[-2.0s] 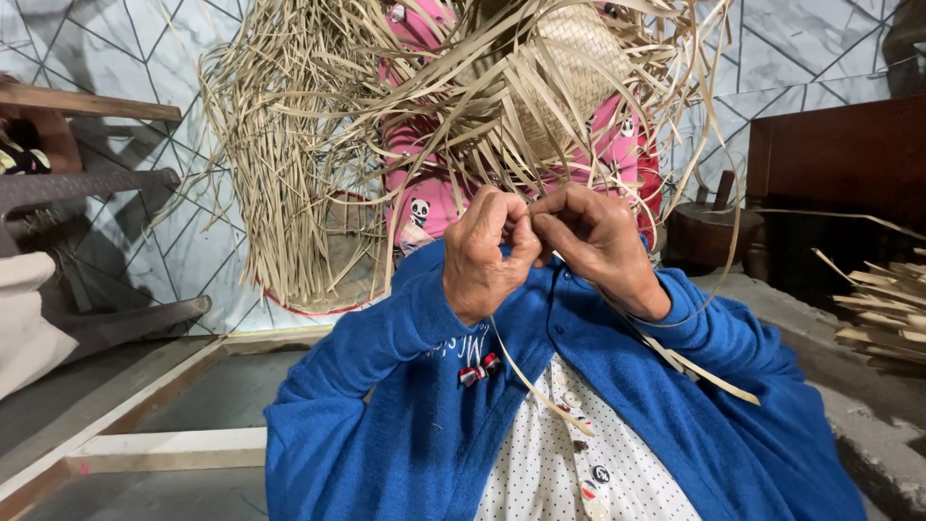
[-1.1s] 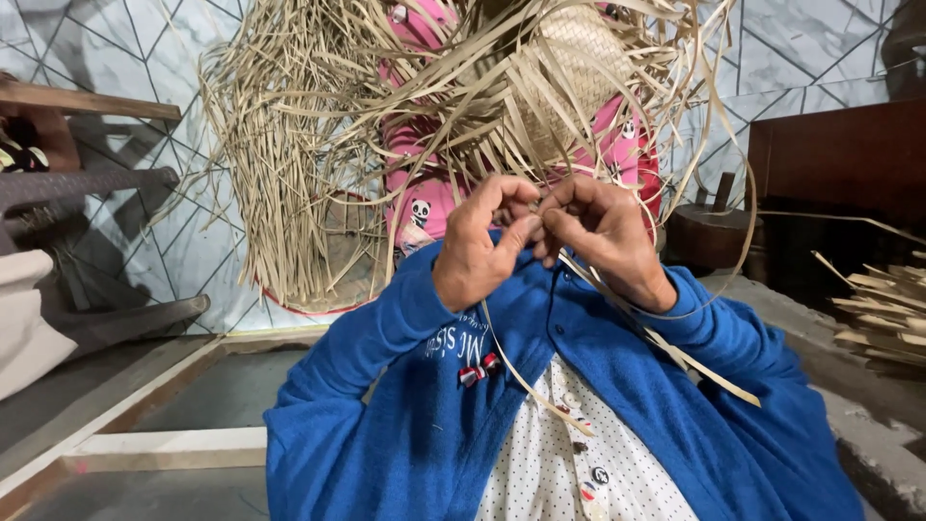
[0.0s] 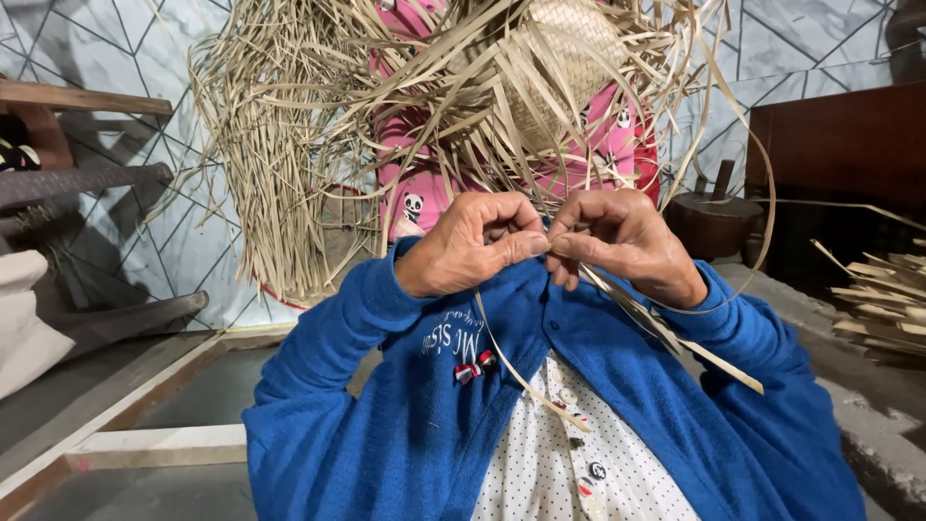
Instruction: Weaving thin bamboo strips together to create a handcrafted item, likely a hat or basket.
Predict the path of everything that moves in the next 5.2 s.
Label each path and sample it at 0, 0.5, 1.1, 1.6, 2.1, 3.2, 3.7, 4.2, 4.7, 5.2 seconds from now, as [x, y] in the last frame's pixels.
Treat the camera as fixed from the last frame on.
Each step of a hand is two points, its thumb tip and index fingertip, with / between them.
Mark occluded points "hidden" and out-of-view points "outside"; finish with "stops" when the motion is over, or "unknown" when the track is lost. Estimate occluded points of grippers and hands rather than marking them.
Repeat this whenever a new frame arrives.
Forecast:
left hand: [546, 241]/[535, 246] [543, 238]/[532, 243] [540, 234]/[530, 241] [539, 235]/[529, 239] [539, 234]/[529, 239] [530, 241]/[525, 248] [533, 241]/[527, 247] [534, 241]/[526, 247] [534, 241]/[525, 249] [539, 230]/[530, 226]
right hand: [557, 246]/[556, 248] [552, 244]/[550, 247] [551, 242]/[549, 243] [546, 238]/[543, 239] [548, 240]/[546, 241] [542, 242]/[538, 244] [544, 243]/[540, 247] [543, 248]/[542, 250] [540, 247]/[540, 250] [541, 233]/[538, 220]

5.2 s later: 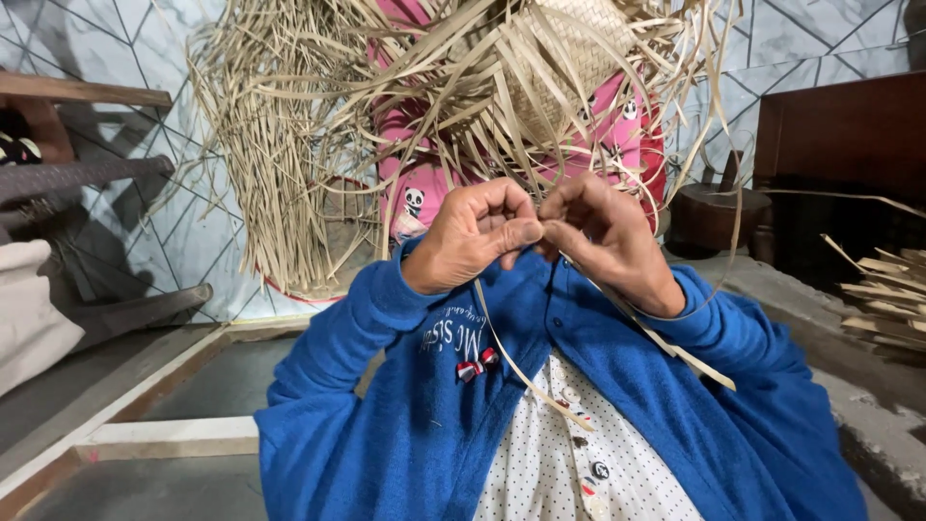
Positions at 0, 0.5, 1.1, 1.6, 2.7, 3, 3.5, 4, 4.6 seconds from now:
left hand: [542, 229]/[533, 225] [546, 229]/[530, 188] [541, 224]/[546, 221] [542, 232]/[545, 234] [539, 245]/[540, 245] [539, 247]/[539, 247] [534, 251]/[534, 249] [532, 249]/[531, 250] [527, 244]/[525, 247]
right hand: [545, 232]/[541, 219] [542, 233]/[542, 220] [560, 230]/[562, 243] [552, 239]/[564, 254] [546, 247]/[558, 258] [546, 249]/[559, 257] [542, 249]/[555, 257] [540, 248]/[553, 256] [537, 250]/[544, 255]

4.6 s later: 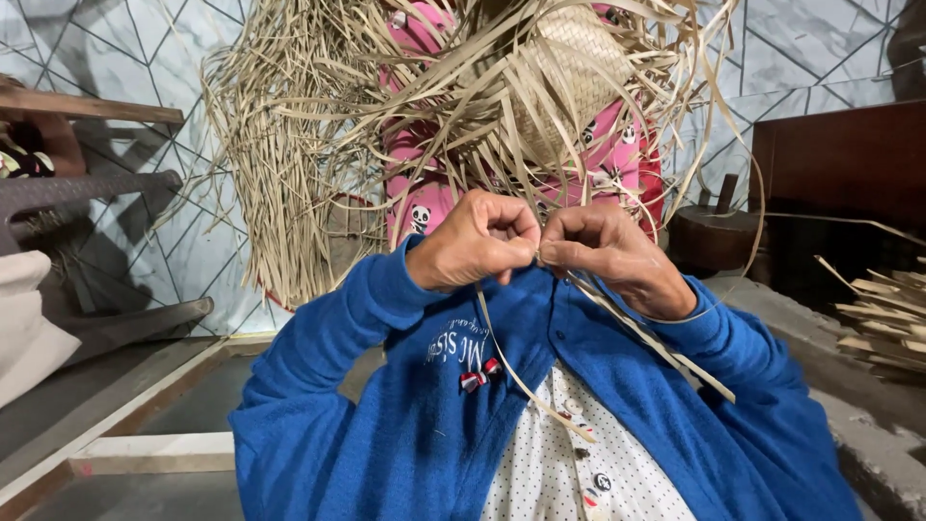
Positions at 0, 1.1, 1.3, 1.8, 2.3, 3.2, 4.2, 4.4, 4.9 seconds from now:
left hand: [532, 254]/[530, 256] [539, 243]/[540, 243] [544, 245]/[542, 249] [546, 241]/[544, 250] [544, 241]/[542, 250] [548, 242]/[549, 243] [549, 238]/[551, 248] stops
right hand: [542, 259]/[548, 265] [550, 248]/[547, 250] [553, 249]/[553, 253] [558, 242]/[558, 249] stops

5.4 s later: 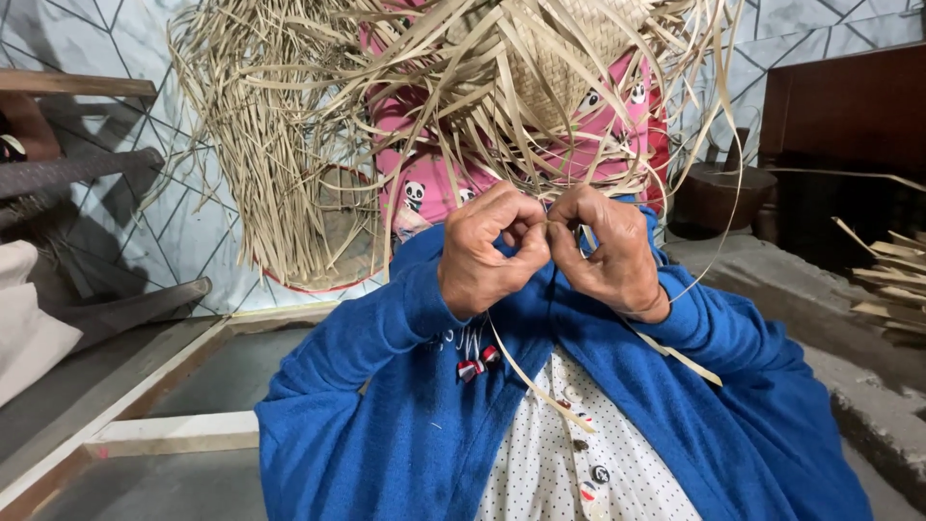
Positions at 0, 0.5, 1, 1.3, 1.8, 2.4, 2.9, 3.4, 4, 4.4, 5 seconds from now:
bunch of thin bamboo strips: [547, 221] [544, 224] [546, 227] [549, 230] [552, 227] [556, 225] [551, 228] [555, 221] [551, 203] [559, 200] [562, 199]
left hand: [542, 222]/[544, 233] [542, 221]/[540, 233] [543, 227]/[541, 234] [548, 229]/[546, 235] [548, 224]/[550, 233] [552, 229]/[553, 235] [547, 230]/[548, 232] [545, 228]/[549, 228] [546, 208]/[547, 211] [551, 200]/[539, 196] [551, 204]/[550, 205]
right hand: [553, 217]/[553, 229] [553, 217]/[553, 231] [552, 220]/[555, 233] [556, 228]/[560, 239] [555, 221]/[558, 234] [560, 220]/[558, 232] [552, 233]/[552, 230] [564, 226]/[559, 230] [558, 205]/[554, 210] [557, 210]/[558, 217] [569, 206]/[571, 215]

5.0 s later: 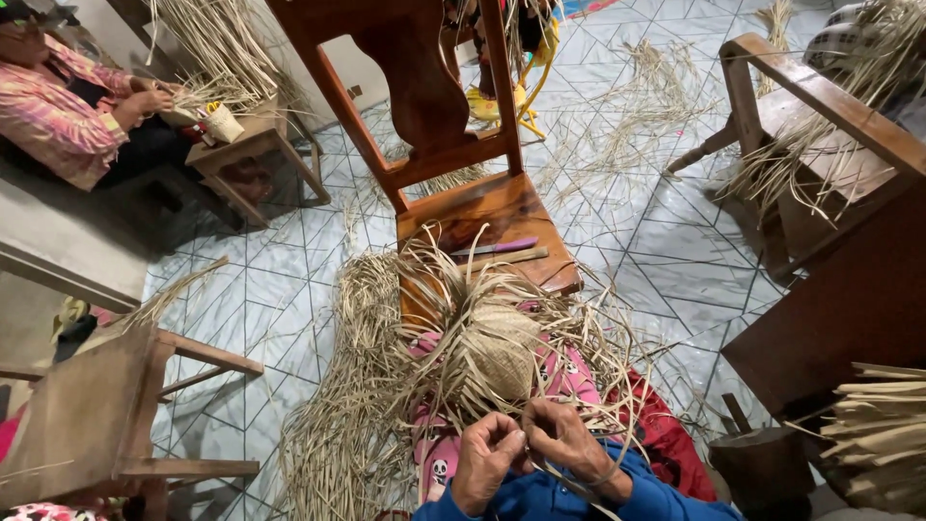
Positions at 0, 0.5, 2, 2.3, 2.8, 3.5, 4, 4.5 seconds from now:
bunch of thin bamboo strips: [524, 431] [522, 431] [516, 414] [516, 416] [519, 421] stops
left hand: [520, 437]/[521, 439] [519, 438]/[521, 439] [511, 413]/[515, 418] [512, 414]/[516, 420] [511, 417]/[517, 421] [516, 421]/[516, 421] [517, 422]/[519, 424] [518, 427]/[519, 429]
right hand: [527, 433]/[531, 439] [525, 429]/[525, 434] [529, 403]/[515, 388] [517, 409]/[513, 404] [524, 422]/[526, 420] [518, 418]/[521, 421] stops

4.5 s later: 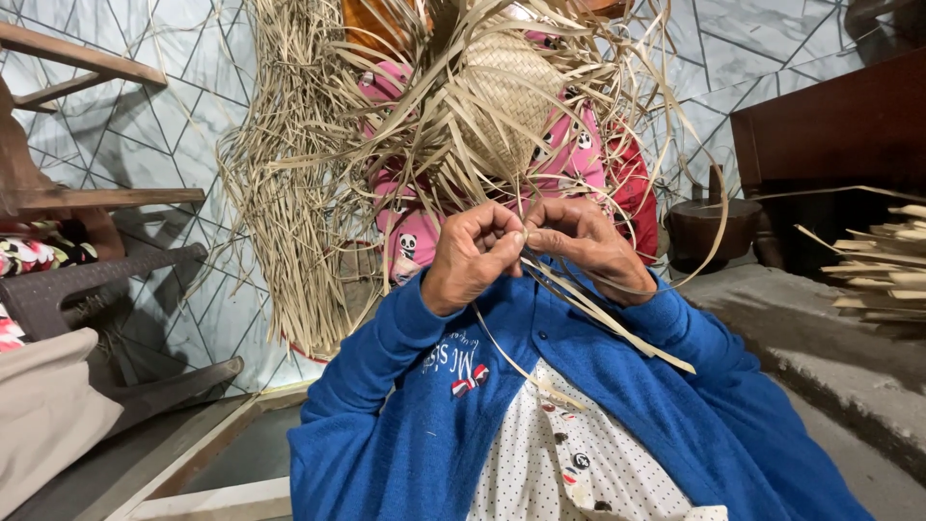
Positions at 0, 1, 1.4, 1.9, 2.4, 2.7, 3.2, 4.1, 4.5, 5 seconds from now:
bunch of thin bamboo strips: [524, 236] [526, 246] [528, 248] [530, 251] [530, 256] [529, 259] [525, 260] [522, 249] [527, 248] [531, 245]
left hand: [521, 239]/[522, 241] [519, 246]/[525, 250] [520, 250]/[523, 254] [523, 254]/[526, 259] [523, 261]/[525, 264] [525, 266]/[525, 266] [522, 265]/[522, 265] [517, 247]/[518, 250] [525, 245]/[523, 256] [528, 252]/[524, 267]
right hand: [521, 236]/[527, 241] [522, 246]/[533, 247] [525, 250]/[539, 249] [528, 255]/[544, 252] [531, 260]/[548, 257] [530, 265]/[547, 266] [523, 267]/[539, 267] [528, 243]/[532, 245] [530, 244]/[539, 249] [536, 253]/[545, 255]

